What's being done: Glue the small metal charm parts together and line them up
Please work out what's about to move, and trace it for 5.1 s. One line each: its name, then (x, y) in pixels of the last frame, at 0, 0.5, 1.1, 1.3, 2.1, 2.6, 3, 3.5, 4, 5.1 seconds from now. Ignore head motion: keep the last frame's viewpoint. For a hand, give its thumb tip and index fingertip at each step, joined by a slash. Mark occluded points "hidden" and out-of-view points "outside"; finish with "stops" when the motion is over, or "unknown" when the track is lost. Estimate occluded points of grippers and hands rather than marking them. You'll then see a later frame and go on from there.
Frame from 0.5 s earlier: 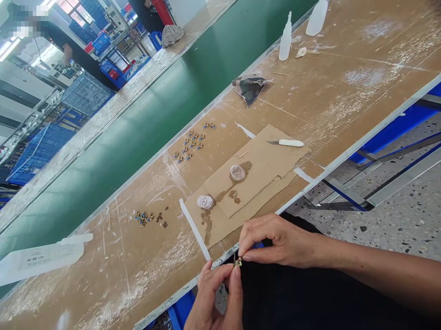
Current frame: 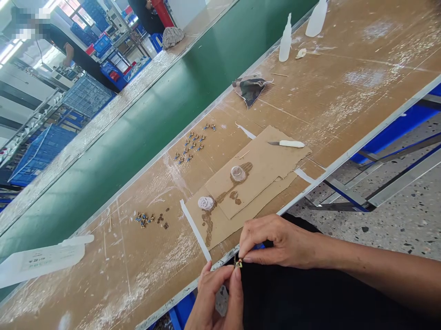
small gold and blue metal charm: (238, 263) (217, 261) (167, 190) (167, 163) (171, 156) stops
tiny dark metal charm part: hidden hidden hidden hidden hidden (162, 231) (164, 230) (163, 232) (177, 240) (177, 239)
left hand: (231, 273)/(236, 274) (217, 274)/(218, 275) (165, 195)/(164, 197) (163, 162)/(163, 164) (148, 165)/(148, 169) (159, 239)/(163, 236) (162, 235)/(167, 233) (165, 240)/(170, 237) (174, 247)/(177, 240) (176, 253)/(178, 241)
right hand: (245, 262)/(240, 263) (269, 198)/(263, 200) (273, 164)/(266, 166) (273, 164)/(265, 166) (273, 164)/(266, 164) (272, 170)/(269, 167) (272, 169)/(269, 168) (273, 170)/(270, 169) (271, 171)/(269, 170) (269, 173)/(267, 170)

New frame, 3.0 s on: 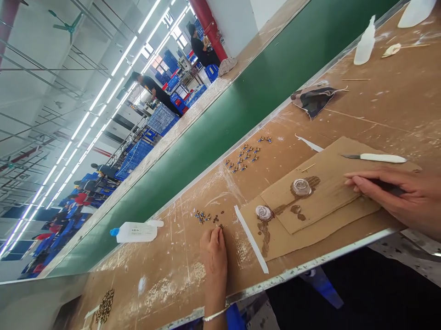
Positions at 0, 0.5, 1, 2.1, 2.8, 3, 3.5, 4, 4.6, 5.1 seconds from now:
small gold and blue metal charm: (227, 162) (227, 162) (227, 162) (227, 162) (227, 162) (227, 162) (227, 162) (220, 173) (207, 194) (225, 219)
tiny dark metal charm part: (221, 226) (221, 228) (235, 238) stops
left hand: (219, 231)/(222, 230) (222, 236)/(225, 234) (231, 244)/(233, 239) (232, 251)/(233, 240) (228, 247)/(228, 238) (209, 235)/(209, 232) (210, 195)/(208, 195) (222, 185)/(218, 182) (203, 192)/(208, 197) (213, 223)/(216, 222)
right hand: (356, 181)/(348, 181) (358, 183)/(350, 182) (355, 184)/(349, 183) (351, 185)/(346, 183) (351, 185)/(346, 183) (349, 185)/(345, 183) (350, 185)/(344, 182) (352, 179)/(340, 179) (364, 175)/(340, 178) (365, 178)/(346, 179)

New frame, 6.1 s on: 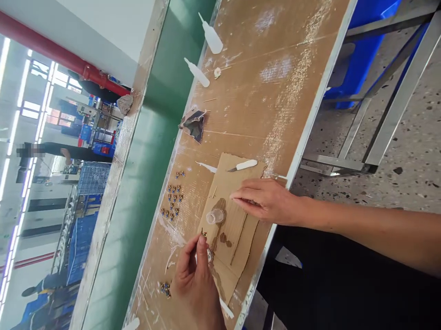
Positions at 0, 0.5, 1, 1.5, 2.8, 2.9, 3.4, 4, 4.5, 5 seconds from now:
small gold and blue metal charm: (203, 236) (208, 222) (210, 217) (213, 216) (215, 214) (215, 214) (215, 214) (192, 264) (190, 315) (186, 320)
left hand: (202, 239)/(197, 237) (203, 227)/(197, 228) (205, 224)/(198, 225) (206, 223)/(198, 224) (207, 221)/(201, 221) (207, 220)/(202, 220) (207, 219)/(202, 221) (186, 275)/(179, 278) (194, 319)/(194, 319) (191, 320)/(192, 319)

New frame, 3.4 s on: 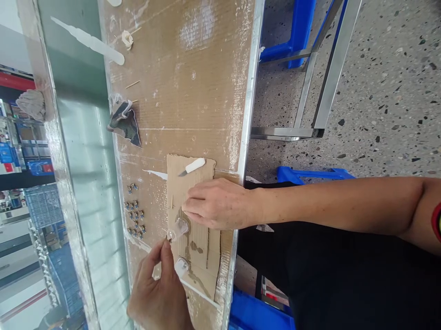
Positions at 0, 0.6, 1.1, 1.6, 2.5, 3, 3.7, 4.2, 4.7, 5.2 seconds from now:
small gold and blue metal charm: (169, 239) (152, 310) (188, 320) (188, 321) (190, 305) (190, 304) (190, 302) (188, 304) outside outside
left hand: (165, 243)/(163, 244) (151, 320)/(146, 321) outside/(188, 326) outside/(186, 325) (186, 315)/(190, 310) (187, 313)/(190, 310) (187, 311)/(191, 308) (186, 312)/(188, 310) outside outside
right hand: (189, 212)/(194, 212) (187, 214)/(193, 213) (189, 227)/(190, 222) (191, 227)/(189, 218) (187, 227)/(189, 218) (185, 228)/(189, 217) (188, 224)/(189, 217) (187, 222)/(191, 216) (191, 232)/(185, 232) outside

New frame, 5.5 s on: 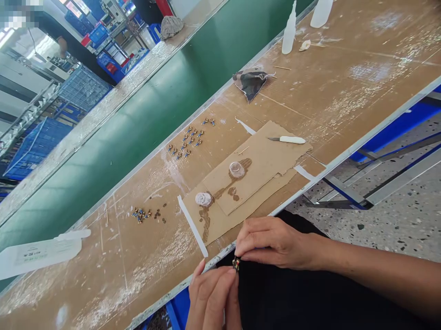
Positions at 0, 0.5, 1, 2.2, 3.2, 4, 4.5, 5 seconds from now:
small gold and blue metal charm: (236, 263) (239, 263) (221, 262) (183, 249) (171, 147) (168, 151) stops
left hand: (231, 275)/(236, 277) (233, 275)/(239, 276) (215, 276)/(216, 272) (182, 269)/(182, 258) (164, 139)/(161, 140) (138, 213)/(142, 215) (160, 231)/(165, 228) (165, 233)/(172, 232)
right hand: (245, 260)/(238, 259) (248, 263)/(240, 262) (250, 244)/(240, 243) (279, 171)/(269, 165) (272, 163)/(263, 159) (271, 167)/(265, 163) unknown

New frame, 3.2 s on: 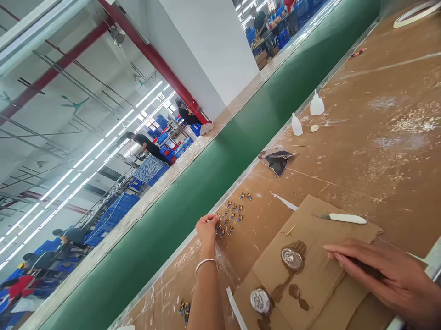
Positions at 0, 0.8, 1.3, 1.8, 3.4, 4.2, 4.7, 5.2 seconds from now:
left hand: (213, 213)/(209, 213) (197, 310)/(198, 312) outside outside outside outside (199, 313)/(200, 320) unknown

